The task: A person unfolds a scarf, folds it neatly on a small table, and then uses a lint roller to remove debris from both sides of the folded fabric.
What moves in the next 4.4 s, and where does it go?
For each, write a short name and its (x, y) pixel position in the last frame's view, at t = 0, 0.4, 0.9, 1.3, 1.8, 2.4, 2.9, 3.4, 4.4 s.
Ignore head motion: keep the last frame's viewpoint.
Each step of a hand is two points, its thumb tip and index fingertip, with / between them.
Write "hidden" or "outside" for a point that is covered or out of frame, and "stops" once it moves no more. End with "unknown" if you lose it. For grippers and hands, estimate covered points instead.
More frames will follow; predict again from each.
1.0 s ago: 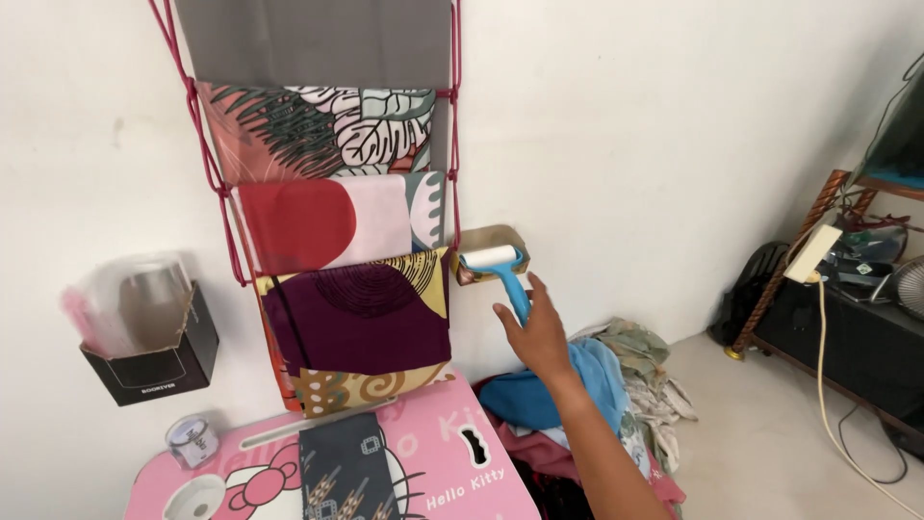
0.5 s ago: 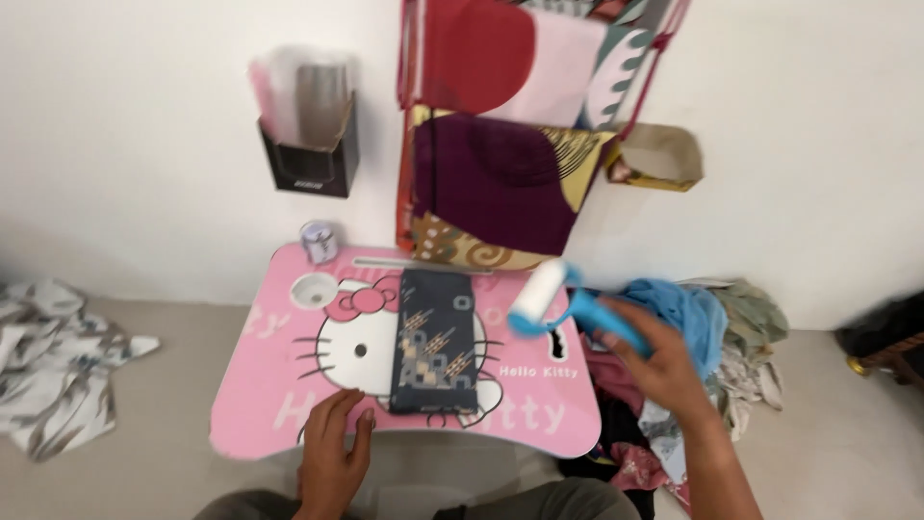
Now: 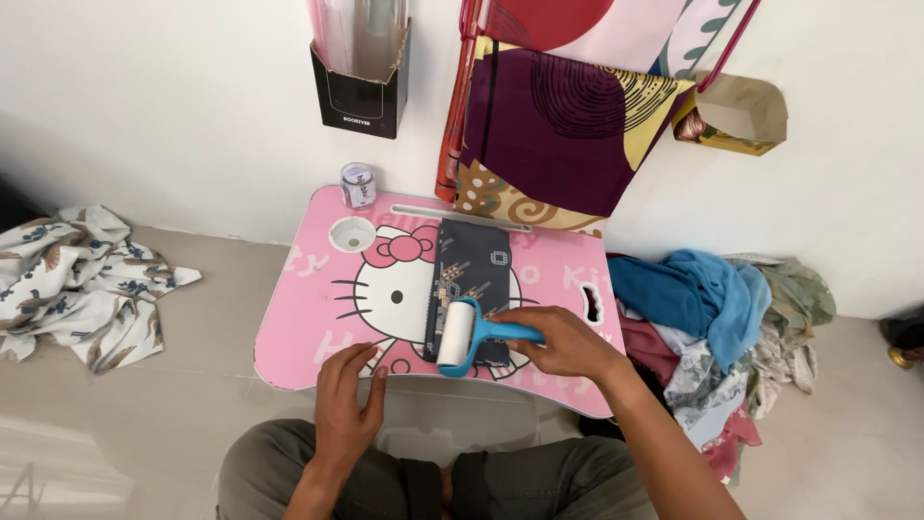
blue-handled lint roller: (479, 334) (467, 301) (484, 275) (477, 259) (466, 233) (493, 230) (483, 301) (510, 288) (453, 318)
left hand: (385, 370)/(374, 348) (490, 417)/(499, 375) (502, 405)/(511, 349) (490, 394)/(482, 335) (477, 393)/(478, 340) (473, 390)/(476, 342) (475, 394)/(477, 344) (452, 417)/(428, 360) (491, 422)/(493, 359)
right hand: (516, 346)/(494, 320) (504, 322)/(487, 287) (518, 289)/(499, 264) (502, 288)/(494, 252) (472, 254)/(475, 228) (496, 252)/(500, 230) (499, 326)/(497, 292) (539, 305)/(527, 280) (496, 335)/(475, 313)

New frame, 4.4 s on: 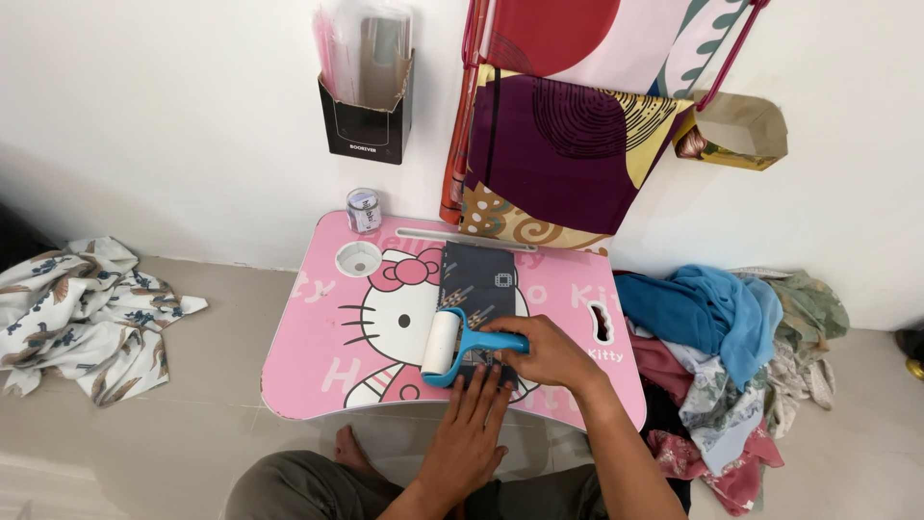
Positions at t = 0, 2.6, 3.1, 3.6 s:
blue-handled lint roller: (465, 342) (731, 224) (778, 155) (768, 163)
right hand: (509, 359)/(487, 337) (734, 280)/(768, 248) (774, 191)/(800, 164) (671, 382)/(667, 371)

